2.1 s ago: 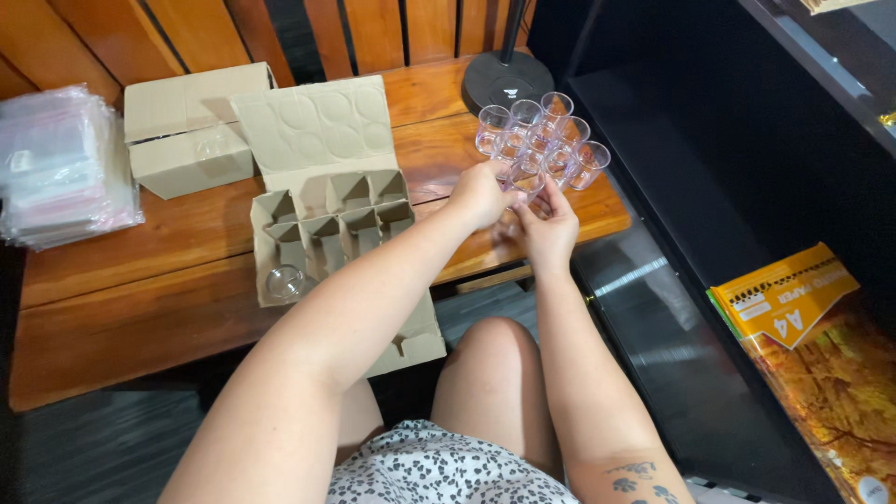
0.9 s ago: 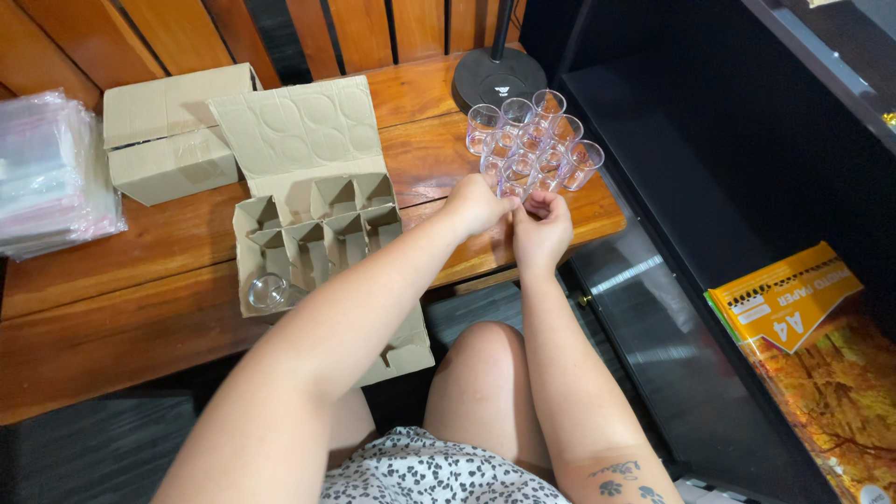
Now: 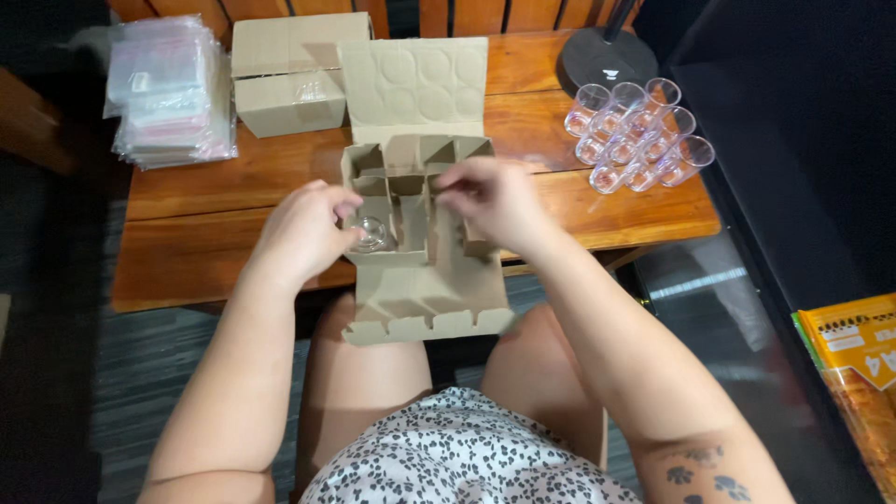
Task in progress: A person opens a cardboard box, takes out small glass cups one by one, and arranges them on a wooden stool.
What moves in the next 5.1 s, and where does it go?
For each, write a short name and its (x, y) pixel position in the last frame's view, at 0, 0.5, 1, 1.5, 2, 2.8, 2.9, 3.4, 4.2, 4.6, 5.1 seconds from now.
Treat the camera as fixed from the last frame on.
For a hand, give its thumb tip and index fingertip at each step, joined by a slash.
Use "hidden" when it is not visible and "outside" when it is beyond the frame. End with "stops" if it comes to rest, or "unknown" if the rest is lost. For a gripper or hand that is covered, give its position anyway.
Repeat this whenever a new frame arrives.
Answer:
small clear glass cup: (368, 234) (367, 241) (383, 213) (472, 165) (582, 179) (642, 200) stops
cardboard box with dividers: (420, 203) (420, 203) (420, 203) (420, 203) (420, 203) (420, 203) (420, 203) (420, 203) (428, 204) (431, 205) (445, 192)
left hand: (356, 248)/(361, 217) (354, 260)/(351, 234) (361, 238)/(355, 212) (455, 179)/(437, 170) (601, 188)/(566, 166) (660, 233)/(644, 204) (662, 231)/(645, 207) (637, 251)/(621, 218) (345, 347)/(343, 338) (359, 244)/(361, 231) (427, 234)/(413, 194)
right hand: (441, 204)/(444, 189) (384, 242)/(371, 236) (375, 247)/(371, 202) (466, 195)/(486, 151) (559, 209)/(599, 177) (623, 213)/(664, 192) (621, 210)/(663, 190) (647, 216)/(679, 209) (512, 334)/(530, 319) (500, 272)/(512, 237) (500, 240)/(515, 216)

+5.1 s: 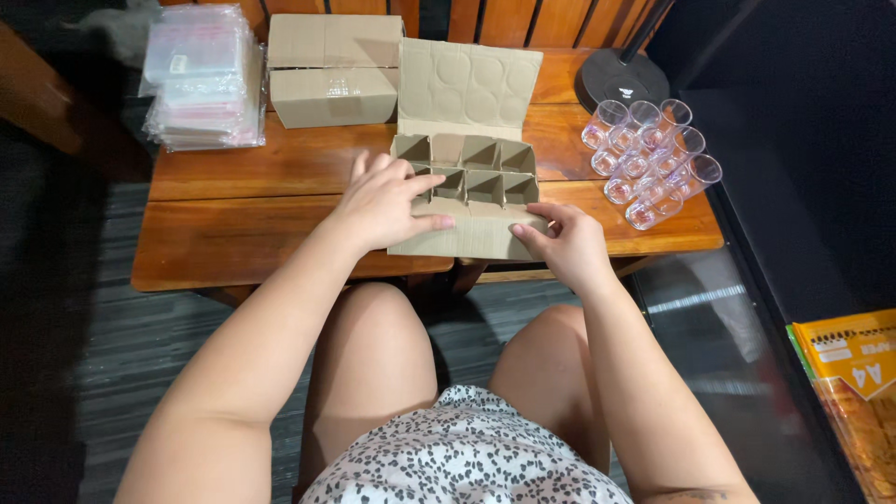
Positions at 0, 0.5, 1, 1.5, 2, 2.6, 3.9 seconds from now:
cardboard box with dividers: (463, 192) (460, 190) (463, 187) (463, 188) (457, 195) (474, 211) (829, 158)
left hand: (456, 226)/(441, 189) (462, 200)/(441, 197) (402, 110)/(386, 121) (381, 98)/(401, 113) (421, 155)/(400, 131) (416, 189)/(398, 178) (733, 163)/(724, 139)
right hand: (520, 238)/(534, 217) (517, 212)/(524, 206) (518, 212)/(540, 186) (512, 219)/(528, 198) (538, 223)/(556, 212) (448, 281)/(462, 294) (771, 251)/(775, 258)

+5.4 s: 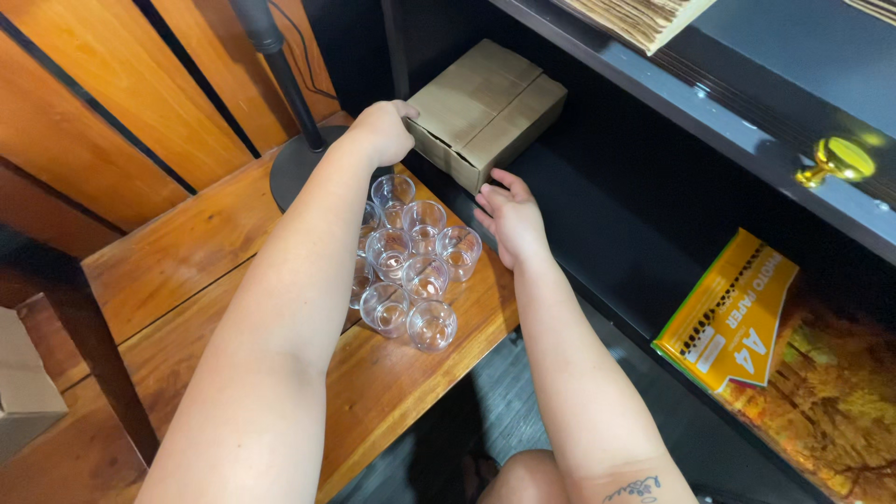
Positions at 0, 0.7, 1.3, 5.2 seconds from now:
cardboard box with dividers: (484, 112) (481, 108) (466, 112) (466, 112)
left hand: (412, 141)/(426, 117) (417, 134)/(420, 104) outside/(261, 487) unknown
right hand: (483, 190)/(497, 174) (487, 185)/(489, 174) (399, 428)/(395, 420) (426, 376)/(428, 369)

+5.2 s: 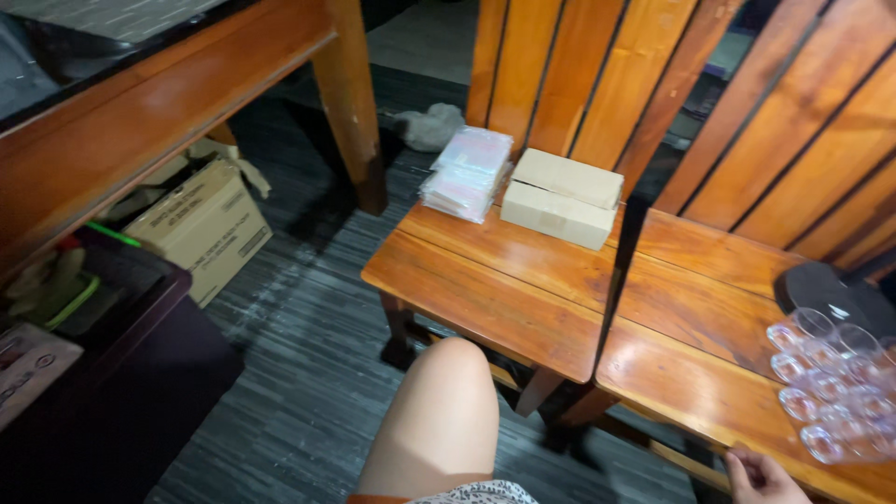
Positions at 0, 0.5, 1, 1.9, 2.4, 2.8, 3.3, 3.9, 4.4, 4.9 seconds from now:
small clear glass cup: (837, 441) (837, 441) (837, 441) (837, 441) (837, 441) (837, 441) (837, 441) (837, 441) (848, 421) (854, 422)
right hand: (730, 460)/(734, 460) (738, 461)/(742, 463) (729, 495)/(733, 499) outside outside outside outside outside (817, 440)/(863, 443) (811, 430)/(873, 430)

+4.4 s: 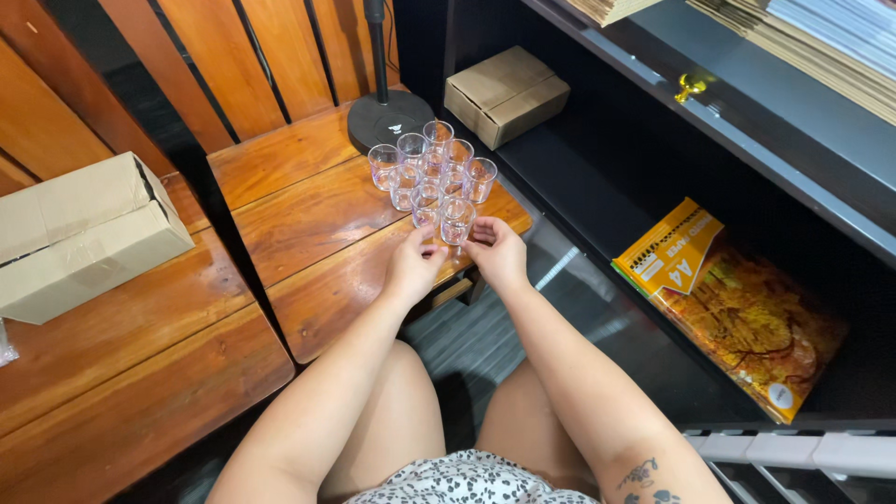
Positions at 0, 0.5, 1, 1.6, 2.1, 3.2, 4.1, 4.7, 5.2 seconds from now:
small clear glass cup: (455, 224) (457, 223) (534, 163) outside outside outside outside stops
left hand: (453, 252)/(436, 229) (463, 259)/(443, 228) (521, 221)/(512, 167) (726, 48)/outside (715, 38)/outside (710, 52)/outside (451, 221)/(450, 214) (428, 230)/(402, 200) (437, 241)/(413, 208)
right hand: (457, 249)/(475, 223) (448, 249)/(469, 213) (514, 200)/(548, 168) (703, 21)/outside (697, 10)/outside outside (529, 197)/(533, 189) (435, 242)/(450, 219) (428, 246)/(442, 220)

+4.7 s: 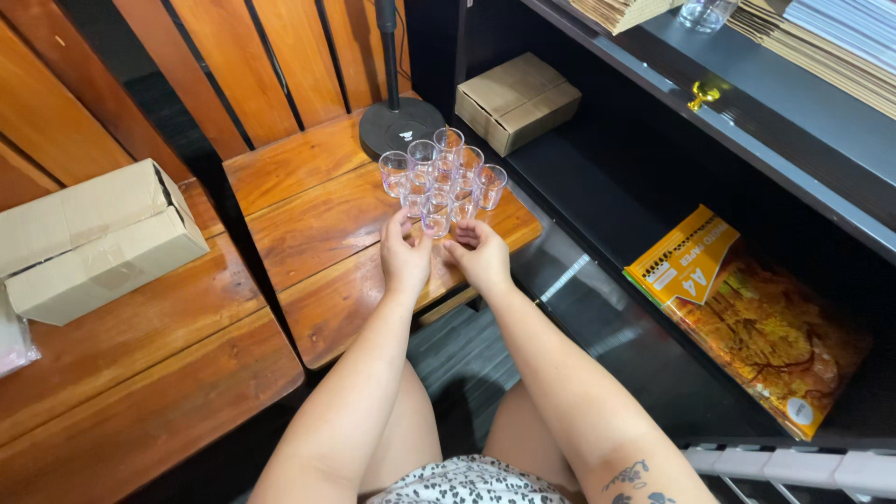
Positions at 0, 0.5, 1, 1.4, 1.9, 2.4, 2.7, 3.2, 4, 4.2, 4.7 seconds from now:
small clear glass cup: (435, 214) (434, 218) (437, 219) (438, 218) (436, 219) (443, 222) (461, 207) (692, 47) (799, 1) (803, 5) (813, 10)
left hand: (433, 231)/(408, 203) (442, 243)/(418, 210) (448, 242)/(425, 214) (448, 240)/(426, 209) (445, 243)/(426, 212) (448, 247)/(430, 216) (464, 241)/(442, 209) (673, 94)/(648, 54) (772, 65)/(765, 11) (774, 70)/(770, 12) (780, 70)/(779, 12)
right hand: (440, 243)/(455, 221) (433, 247)/(447, 222) (438, 243)/(451, 216) (437, 243)/(448, 218) (437, 246)/(449, 220) (440, 247)/(453, 220) (459, 240)/(471, 212) (653, 101)/(692, 68) (758, 41)/(801, 24) (765, 41)/(807, 27) (781, 40)/(827, 24)

